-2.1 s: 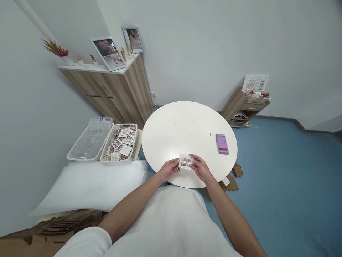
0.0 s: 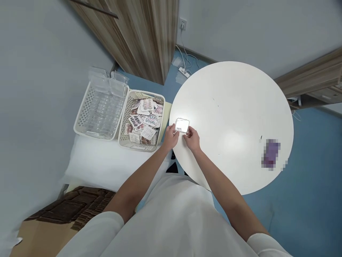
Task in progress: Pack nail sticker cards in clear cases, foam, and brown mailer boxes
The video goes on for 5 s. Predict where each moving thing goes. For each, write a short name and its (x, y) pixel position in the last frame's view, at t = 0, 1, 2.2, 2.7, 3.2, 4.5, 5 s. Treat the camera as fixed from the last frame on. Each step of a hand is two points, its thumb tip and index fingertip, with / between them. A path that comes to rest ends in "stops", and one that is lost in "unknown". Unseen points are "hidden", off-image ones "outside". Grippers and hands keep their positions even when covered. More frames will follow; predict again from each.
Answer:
white foam sheet: hidden hidden (125, 159) (125, 159) (129, 160) (128, 168) (157, 160)
left hand: (178, 132)/(176, 124) (179, 136)/(171, 124) (150, 202)/(145, 191) (134, 193)/(128, 184) (135, 177)/(133, 171) (132, 180)/(126, 176) (157, 173)/(147, 167)
right hand: (185, 136)/(186, 128) (181, 141)/(191, 127) (160, 191)/(156, 182) (140, 179)/(136, 166) (141, 179)/(134, 172) (143, 170)/(132, 166) (180, 178)/(179, 165)

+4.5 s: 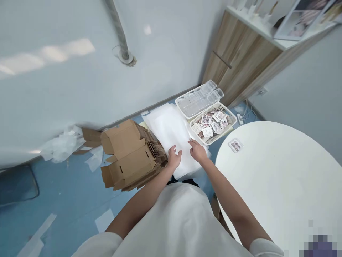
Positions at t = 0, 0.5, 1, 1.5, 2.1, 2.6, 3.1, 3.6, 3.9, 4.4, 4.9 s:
clear plastic case with nail sticker card: (235, 146) (235, 146) (235, 146) (235, 146) (235, 146) (235, 146) (235, 146) (240, 152) (253, 181) (252, 213) (244, 210)
white foam sheet: (179, 143) (203, 154) (237, 191) (254, 194) (260, 197) (263, 198) stops
left hand: (181, 151)/(176, 146) (199, 161)/(191, 153) (234, 187)/(232, 174) (241, 188)/(243, 177) (240, 202)/(246, 191) (245, 201)/(248, 187) (235, 145)/(231, 138) (237, 150)/(235, 148) (251, 179)/(249, 176) (254, 214)/(251, 211) (240, 214)/(248, 211)
right hand: (193, 150)/(188, 142) (224, 175)/(227, 166) (259, 222)/(258, 214) (257, 225)/(265, 217) (255, 218)/(265, 212) (260, 210)/(272, 206) (244, 157)/(244, 154) (246, 160)/(244, 156) (261, 193)/(257, 186) (263, 232)/(255, 221) (243, 224)/(250, 214)

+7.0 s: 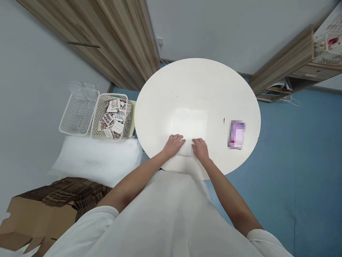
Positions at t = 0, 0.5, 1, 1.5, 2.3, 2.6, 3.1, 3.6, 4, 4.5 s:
white foam sheet: (188, 134) (187, 136) (184, 149) (186, 144) (188, 145) (187, 145) (183, 143) (177, 145) (181, 143) (180, 143)
left hand: (178, 145)/(184, 142) (180, 159)/(185, 148) (176, 171)/(181, 164) (174, 154)/(175, 152) (181, 161)/(185, 153) (180, 163)/(187, 153) (175, 158)/(169, 146) (171, 156)/(170, 155) (176, 163)/(180, 161) (174, 163)/(179, 158)
right hand: (194, 145)/(191, 143) (186, 162)/(186, 150) (186, 171)/(184, 165) (187, 157)/(188, 154) (196, 161)/(204, 153) (193, 159)/(199, 155) (188, 157)/(188, 154) (181, 159)/(182, 156) (183, 159)/(181, 156) (181, 157)/(182, 154)

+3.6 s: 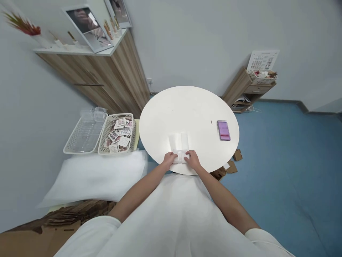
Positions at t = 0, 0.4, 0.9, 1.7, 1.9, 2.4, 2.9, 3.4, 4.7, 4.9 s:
white foam sheet: (180, 150) (183, 147) (182, 147) (184, 154) (183, 155) (184, 151) (184, 149) (183, 150) (149, 131) (149, 132)
left hand: (177, 156)/(176, 156) (183, 161)/(186, 159) (181, 162)/(184, 156) (184, 168)/(184, 158) (181, 169)/(182, 160) (180, 155)/(178, 150) (181, 155)/(181, 150) (177, 154)/(176, 150) (147, 141)/(142, 134) (149, 146)/(144, 140)
right hand: (186, 158)/(186, 155) (188, 157)/(186, 155) (185, 156)/(186, 155) (186, 169)/(181, 160) (187, 166)/(184, 162) (188, 149)/(188, 149) (188, 159)/(186, 153) (188, 156)/(186, 150) (151, 141)/(154, 132) (156, 146)/(159, 137)

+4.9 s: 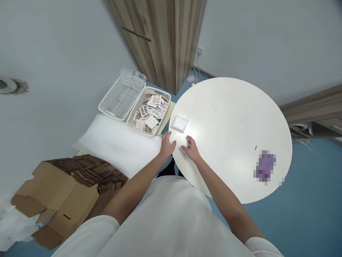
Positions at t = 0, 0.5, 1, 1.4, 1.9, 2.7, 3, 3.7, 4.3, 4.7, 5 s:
brown cardboard mailer box: (56, 200) (56, 200) (56, 200) (54, 212) (36, 221) (40, 218) (65, 198) (202, 165) (223, 154) (224, 153) (223, 151)
left hand: (174, 141)/(171, 132) (169, 176)/(170, 168) (93, 212)/(87, 203) (87, 221)/(79, 213) (73, 223)/(83, 217) (76, 234)/(84, 221) (98, 221)/(93, 210) (171, 169)/(173, 161) (200, 159)/(196, 145) (203, 170)/(208, 165) (204, 166)/(212, 155)
right hand: (182, 146)/(187, 136) (166, 169)/(163, 162) (100, 192)/(96, 185) (87, 188)/(86, 187) (66, 216)/(65, 204) (66, 213)/(73, 181) (110, 186)/(113, 166) (227, 180)/(229, 170) unknown

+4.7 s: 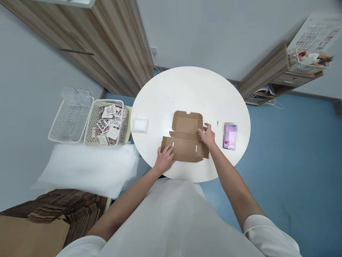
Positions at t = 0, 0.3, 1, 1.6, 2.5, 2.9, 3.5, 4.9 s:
brown cardboard mailer box: (186, 138) (184, 137) (182, 146) (178, 147) (178, 148) (178, 148) (181, 147) (187, 146)
left hand: (174, 161)/(177, 154) (175, 157)/(178, 144) (173, 160)/(178, 143) (161, 154)/(159, 148) (162, 154)/(163, 152) (169, 164)/(165, 144) (175, 166)/(170, 142) (174, 161)/(173, 152)
right hand: (200, 131)/(205, 125) (201, 133)/(202, 127) (186, 163)/(189, 143) (184, 164)/(186, 145) (180, 170)/(182, 147) (182, 169)/(183, 146) (200, 160)/(207, 152) (198, 156)/(198, 153)

